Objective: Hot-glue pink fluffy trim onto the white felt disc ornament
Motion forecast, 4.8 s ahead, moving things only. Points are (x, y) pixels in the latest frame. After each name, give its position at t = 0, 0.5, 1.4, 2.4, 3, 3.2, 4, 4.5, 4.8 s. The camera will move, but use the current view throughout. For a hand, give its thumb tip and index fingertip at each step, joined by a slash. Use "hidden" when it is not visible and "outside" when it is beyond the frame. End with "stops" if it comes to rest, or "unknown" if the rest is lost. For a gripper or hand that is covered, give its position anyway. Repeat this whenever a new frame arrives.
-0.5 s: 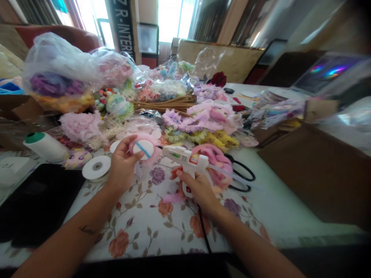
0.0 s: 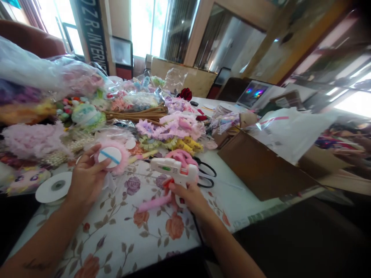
white hot glue gun: (181, 172) (234, 163) (223, 162) stops
white felt disc ornament with pink frill: (110, 157) (116, 160) (116, 160) (128, 172) (138, 186) stops
pink fluffy trim: (184, 159) (184, 159) (173, 170) (174, 162) stops
left hand: (112, 157)/(101, 145) (118, 160)/(108, 147) (119, 162)/(110, 148) (128, 174)/(128, 157) (138, 187)/(144, 168) stops
right hand: (170, 182)/(165, 184) (225, 167)/(228, 172) (142, 205)/(143, 210) (147, 157)/(153, 160) (145, 170)/(147, 174) (144, 170)/(147, 175) (143, 172)/(144, 175) (143, 173)/(143, 176) (143, 175)/(144, 177)

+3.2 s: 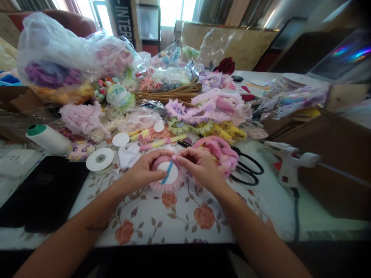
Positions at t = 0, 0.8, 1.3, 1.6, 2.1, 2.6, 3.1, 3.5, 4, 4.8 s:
left hand: (168, 173)/(175, 154) (166, 173)/(173, 153) (166, 174)/(173, 153) (166, 175)/(173, 154) (166, 176)/(174, 156) (167, 175)/(176, 160) stops

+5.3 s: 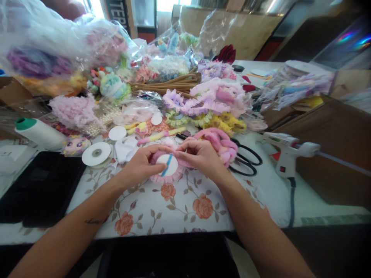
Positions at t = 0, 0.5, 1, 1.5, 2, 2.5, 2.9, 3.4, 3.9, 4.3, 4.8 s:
white felt disc ornament with pink frill: (167, 165) (167, 165) (164, 158) (164, 157) (164, 154) (164, 154) stops
left hand: (167, 166)/(172, 152) (167, 166)/(173, 152) (164, 159)/(167, 145) (167, 157)/(167, 143) (166, 155)/(165, 140) (165, 154)/(165, 140) (165, 154)/(164, 138) (164, 152)/(162, 137) stops
right hand: (173, 153)/(176, 155) (173, 153)/(177, 155) (177, 151)/(178, 153) (177, 151)/(179, 156) (176, 151)/(176, 151) (177, 150)/(173, 147) (179, 148)/(174, 145) (176, 149)/(172, 145) (176, 149)/(171, 145) (175, 148)/(170, 144) (175, 148)/(172, 147)

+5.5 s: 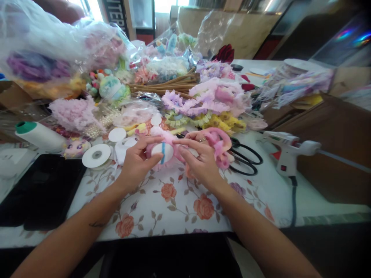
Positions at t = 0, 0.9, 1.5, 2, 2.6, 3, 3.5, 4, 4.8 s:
white felt disc ornament with pink frill: (163, 153) (164, 156) (166, 158) (164, 155) (166, 158) (166, 159) (167, 161) (167, 160) (166, 157)
left hand: (164, 153)/(162, 139) (165, 156)/(165, 143) (166, 158)/(168, 145) (165, 155)/(162, 141) (167, 157)/(165, 143) (168, 159)/(167, 145) (169, 161)/(169, 147) (169, 161)/(169, 147) (168, 158)/(165, 144)

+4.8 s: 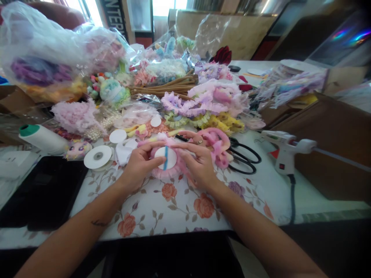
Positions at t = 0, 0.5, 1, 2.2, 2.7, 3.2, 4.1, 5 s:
white felt disc ornament with pink frill: (166, 158) (166, 158) (163, 155) (161, 151) (162, 149) (169, 149) (166, 153) (163, 154)
left hand: (168, 158)/(166, 144) (168, 159)/(165, 145) (165, 155)/(161, 141) (162, 152)/(158, 138) (163, 151)/(154, 134) (162, 154)/(168, 144) (161, 153)/(155, 157) (159, 148)/(157, 145)
right hand: (180, 147)/(171, 146) (177, 149)/(170, 148) (181, 148)/(172, 146) (179, 148)/(173, 148) (168, 154)/(171, 140) (171, 152)/(176, 147) (168, 152)/(173, 149) (166, 156)/(174, 153)

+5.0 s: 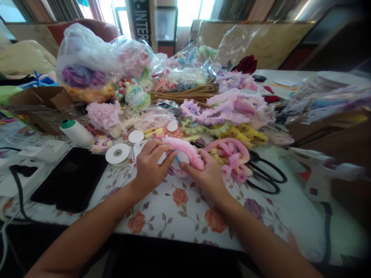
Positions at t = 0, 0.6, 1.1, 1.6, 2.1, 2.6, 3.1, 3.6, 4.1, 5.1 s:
white felt disc ornament with pink frill: (179, 159) (179, 160) (194, 146) (189, 151) (190, 150) (189, 151) (183, 158) stops
left hand: (175, 153)/(175, 150) (170, 150)/(171, 153) (145, 132)/(145, 140) (166, 140)/(166, 150) (175, 150)/(173, 151) (169, 145)/(167, 158) (176, 152)/(179, 145) (177, 154)/(179, 151) (176, 152)/(175, 147) (171, 148)/(164, 129)
right hand: (181, 161)/(189, 160) (180, 162)/(187, 159) (196, 149)/(202, 151) (190, 152)/(201, 156) (191, 151)/(201, 154) (191, 152)/(200, 154) (184, 158)/(189, 154) (185, 160)/(190, 160) stops

